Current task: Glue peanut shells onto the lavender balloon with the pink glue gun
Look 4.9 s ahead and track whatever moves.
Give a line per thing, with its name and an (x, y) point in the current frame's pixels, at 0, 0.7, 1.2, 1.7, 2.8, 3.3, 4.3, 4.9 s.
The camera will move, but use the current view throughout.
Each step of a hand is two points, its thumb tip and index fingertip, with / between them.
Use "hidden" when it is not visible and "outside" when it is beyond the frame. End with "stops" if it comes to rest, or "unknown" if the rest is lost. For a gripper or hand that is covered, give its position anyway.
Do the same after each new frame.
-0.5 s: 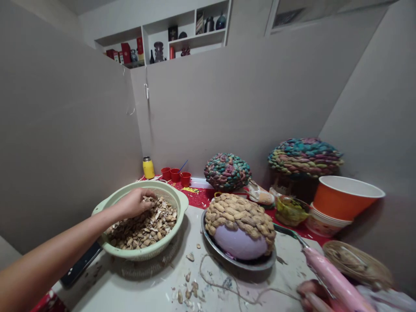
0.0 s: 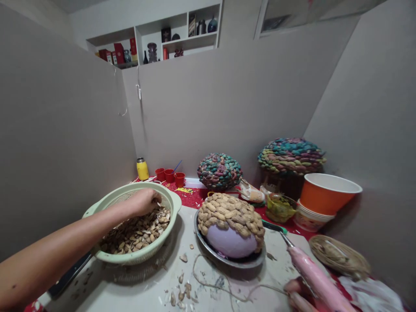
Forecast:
pink glue gun: hidden outside outside (337, 308) (326, 310) (325, 311) (322, 307) outside
peanut shell: hidden (242, 295) (276, 309) (290, 305) (278, 300) (283, 304) (282, 306) (277, 291)
left hand: (157, 207)/(160, 208) (248, 299)/(231, 282) (287, 311)/(265, 295) outside/(278, 293) (263, 300)/(265, 290) (272, 304)/(267, 292) (285, 309)/(273, 299) (278, 296)/(268, 289)

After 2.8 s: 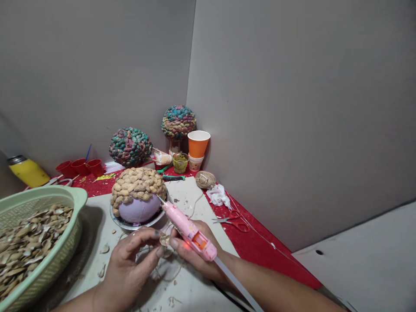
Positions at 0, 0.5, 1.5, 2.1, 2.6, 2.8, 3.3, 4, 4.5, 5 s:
pink glue gun: (187, 229) (186, 230) (187, 227) (191, 226) (186, 230) (186, 230) (188, 225) (191, 252) stops
peanut shell: (166, 242) (167, 243) (168, 245) (163, 237) (167, 242) (167, 242) (159, 231) (148, 220) stops
left hand: (159, 249)/(160, 239) (162, 248)/(161, 241) (166, 248)/(164, 243) (162, 241)/(160, 239) (166, 249)/(163, 244) (166, 248)/(164, 243) (158, 236)/(156, 232) (151, 226)/(145, 221) stops
right hand: (171, 243)/(175, 247) (170, 244)/(179, 249) (171, 242)/(178, 249) (171, 239)/(177, 246) (171, 242)/(179, 247) (171, 243)/(181, 249) (174, 238)/(175, 237) (175, 264)/(193, 261) (173, 262)/(190, 259) (173, 260)/(191, 260)

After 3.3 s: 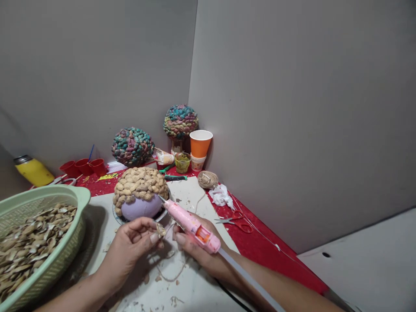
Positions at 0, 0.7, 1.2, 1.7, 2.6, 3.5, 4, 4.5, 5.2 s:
pink glue gun: (190, 224) (193, 251) (191, 250) (191, 250) stops
peanut shell: (161, 231) (150, 219) (151, 220) (152, 221) (152, 222) (149, 219) (147, 218) (146, 217) (144, 215)
left hand: (160, 235)/(158, 231) (152, 225)/(147, 220) (153, 226)/(147, 220) (153, 227)/(149, 222) (151, 228)/(149, 222) (148, 227)/(145, 220) (147, 224)/(144, 218) (145, 223)/(143, 217) (145, 221)/(141, 215)
right hand: (176, 238)/(177, 237) (177, 263)/(195, 261) (175, 261)/(192, 259) (175, 259)/(193, 259) (176, 255)/(193, 255) stops

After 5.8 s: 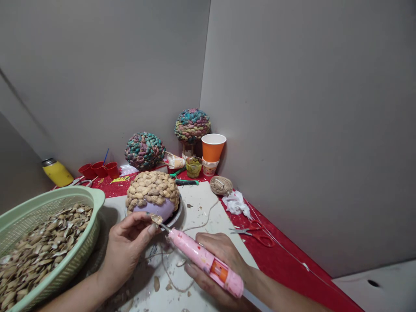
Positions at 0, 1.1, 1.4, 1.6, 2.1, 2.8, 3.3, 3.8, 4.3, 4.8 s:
pink glue gun: (202, 259) (201, 261) (201, 261) (201, 261) (201, 263) (210, 248) (206, 207) (198, 223) stops
peanut shell: (157, 219) (160, 222) (162, 223) (163, 226) (161, 223) (150, 215) (117, 206) (115, 210) (126, 205) (138, 209)
left hand: (156, 227)/(153, 220) (160, 229)/(157, 222) (161, 233)/(158, 225) (161, 234)/(159, 226) (160, 231)/(158, 224) (147, 222)/(143, 215) (115, 216)/(108, 205) (111, 220)/(107, 211) (126, 213)/(120, 205) (140, 214)/(138, 211)
right hand: (188, 266)/(206, 270) (186, 269)/(206, 270) (186, 269)/(205, 269) (185, 268)/(205, 270) (185, 267)/(201, 272) (194, 248)/(211, 256) (208, 213)/(212, 211) (197, 200)/(196, 189) (153, 208)/(148, 174) (154, 194)/(152, 175)

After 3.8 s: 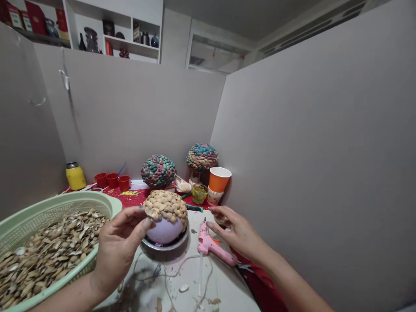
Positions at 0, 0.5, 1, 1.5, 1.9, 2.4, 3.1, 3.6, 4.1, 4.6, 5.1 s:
peanut shell: (153, 214) (157, 213) (161, 219) (164, 215) (164, 215) (165, 216) (165, 215) (164, 216) (165, 215) stops
left hand: (150, 221)/(146, 213) (156, 219)/(153, 212) (163, 224)/(160, 221) (168, 218)/(163, 220) (168, 217)/(162, 226) (164, 219)/(162, 222) (160, 223)/(159, 213) (160, 223)/(161, 217) (161, 223)/(162, 217) (161, 222)/(161, 213) (159, 220)/(160, 213)
right hand: (208, 223)/(207, 213) (170, 222)/(167, 191) (172, 210)/(171, 192) stops

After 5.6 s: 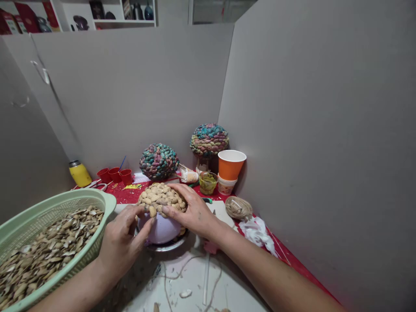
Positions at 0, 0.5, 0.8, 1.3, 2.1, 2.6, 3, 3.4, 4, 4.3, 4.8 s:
left hand: (149, 220)/(148, 214) (149, 221)/(146, 220) (153, 223)/(149, 218) (155, 220)/(151, 221) (154, 222)/(152, 219) (135, 210)/(131, 203) (151, 210)/(144, 188) (149, 211)/(145, 191) (146, 207)/(148, 193) stops

